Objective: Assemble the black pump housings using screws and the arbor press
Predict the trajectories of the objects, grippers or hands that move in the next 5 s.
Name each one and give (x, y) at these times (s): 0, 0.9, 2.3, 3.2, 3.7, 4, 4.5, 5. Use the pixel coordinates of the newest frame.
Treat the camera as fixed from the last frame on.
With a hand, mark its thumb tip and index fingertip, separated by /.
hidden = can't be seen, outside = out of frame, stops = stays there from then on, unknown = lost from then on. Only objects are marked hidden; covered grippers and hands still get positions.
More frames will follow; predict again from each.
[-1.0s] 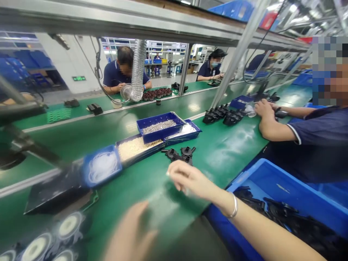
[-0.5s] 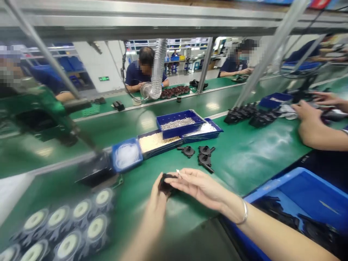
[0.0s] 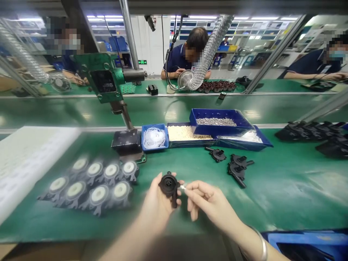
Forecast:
black pump cover: (169, 186) (175, 190) (190, 187) (179, 189) (182, 195) (179, 190) (159, 175) (129, 128)
black pump housing with white rotor: (121, 191) (121, 191) (130, 197) (174, 201) (170, 201) (170, 202) (149, 195) (123, 134)
press lever with red knob: (129, 33) (129, 33) (129, 33) (129, 33) (129, 33) (129, 33) (129, 33) outside
small white shaft pin: (183, 188) (180, 192) (183, 197) hidden hidden hidden hidden hidden
left hand: (163, 174)/(174, 175) (169, 181)/(180, 178) (131, 208)/(137, 185) (186, 216)/(171, 174) (183, 219)/(178, 190) (182, 219)/(177, 190) (160, 205)/(150, 174) (131, 139)/(121, 125)
right hand: (187, 190)/(185, 194) (185, 197)/(182, 201) (191, 180)/(188, 182) (175, 187)/(179, 186) (172, 195)/(182, 198) (172, 194)/(182, 197) (171, 171)/(174, 168) unknown

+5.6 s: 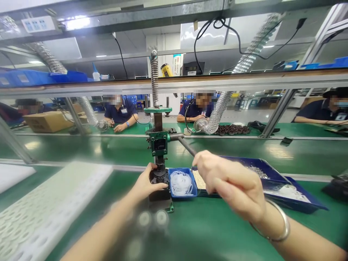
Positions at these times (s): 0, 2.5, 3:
black pump cover: (159, 175) hidden (229, 250)
black pump housing with white rotor: (159, 182) hidden outside
press lever with red knob: (190, 149) (165, 94) (165, 94)
right hand: (215, 184)/(215, 201) (249, 173)/(247, 174) (247, 245)/(241, 245)

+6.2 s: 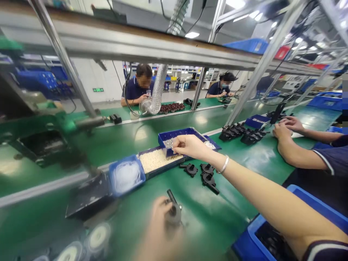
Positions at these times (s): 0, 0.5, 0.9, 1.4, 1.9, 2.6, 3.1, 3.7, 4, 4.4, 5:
black pump cover: (173, 211) (167, 219) (165, 220) (164, 217) (168, 214) (172, 211) stops
black pump housing with white rotor: (174, 223) (171, 228) (169, 229) hidden hidden (175, 224) stops
left hand: (176, 222)/(174, 204) (178, 225)/(154, 193) (176, 227)/(153, 193) (176, 227)/(154, 194) (176, 209)/(164, 185) (175, 226)/(157, 194) (177, 227)/(157, 194) (178, 228)/(159, 194) (177, 228)/(159, 194) (175, 228)/(171, 204) (174, 227)/(167, 201)
right hand: (176, 150)/(176, 151) (166, 213)/(164, 217) (163, 220)/(163, 221) (166, 205)/(161, 204) (172, 139)/(174, 137) (173, 174)/(170, 176) (171, 198)/(166, 199) (171, 202)/(163, 203) (172, 204)/(163, 202) (175, 140)/(174, 138) (174, 134)/(175, 136)

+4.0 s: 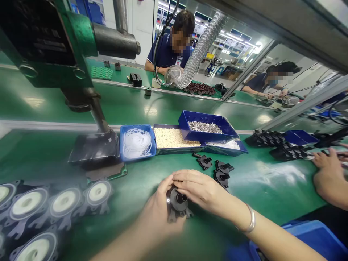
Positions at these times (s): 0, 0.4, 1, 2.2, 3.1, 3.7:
left hand: (178, 214)/(170, 176) (175, 213)/(179, 190) (174, 211)/(176, 186) (175, 216)/(180, 190) (177, 213)/(178, 189) (175, 213)/(177, 189)
right hand: (183, 193)/(174, 187) (204, 124)/(202, 121) (205, 117)/(205, 119) (195, 224)/(183, 217) (191, 231)/(182, 221) (192, 233)/(183, 221)

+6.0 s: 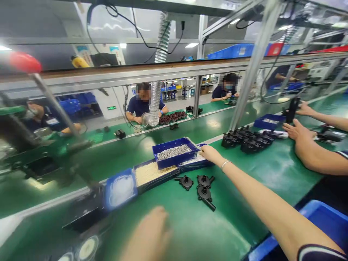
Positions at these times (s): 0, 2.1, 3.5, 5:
black pump cover: (185, 182) (185, 182) (185, 182) (158, 217)
small white shaft pin: hidden hidden (152, 223) (155, 198)
left hand: (172, 223)/(171, 213) (169, 240)/(166, 241) (151, 220)/(153, 233) (143, 218)/(145, 202)
right hand: (198, 152)/(199, 150) (198, 147)/(199, 146) (155, 220)/(159, 222) (154, 209)/(157, 217)

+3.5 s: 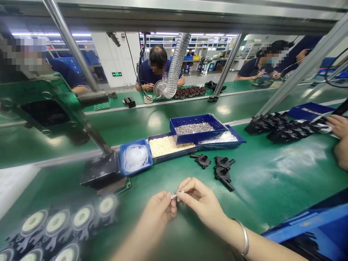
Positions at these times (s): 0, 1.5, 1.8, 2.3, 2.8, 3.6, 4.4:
black pump cover: (203, 160) (169, 187) (160, 189) (162, 191) (163, 190) (175, 195) (170, 192)
black pump housing with white rotor: (107, 207) (107, 207) (107, 207) (107, 207) (107, 207) (107, 207) (157, 220)
small white shaft pin: (175, 196) (182, 174) (168, 191) (166, 193) (167, 193) (172, 216) hidden
left hand: (174, 193)/(174, 204) (165, 190)/(163, 174) (149, 180)/(162, 175) (151, 181)/(163, 177) (159, 190)/(164, 179) (148, 220)/(149, 184) (167, 238)/(156, 196)
right hand: (180, 194)/(183, 197) (181, 185)/(183, 193) (172, 191)/(171, 197) (173, 197)/(171, 205) (173, 200)/(170, 204) (174, 193)/(169, 196) (161, 193)/(167, 193)

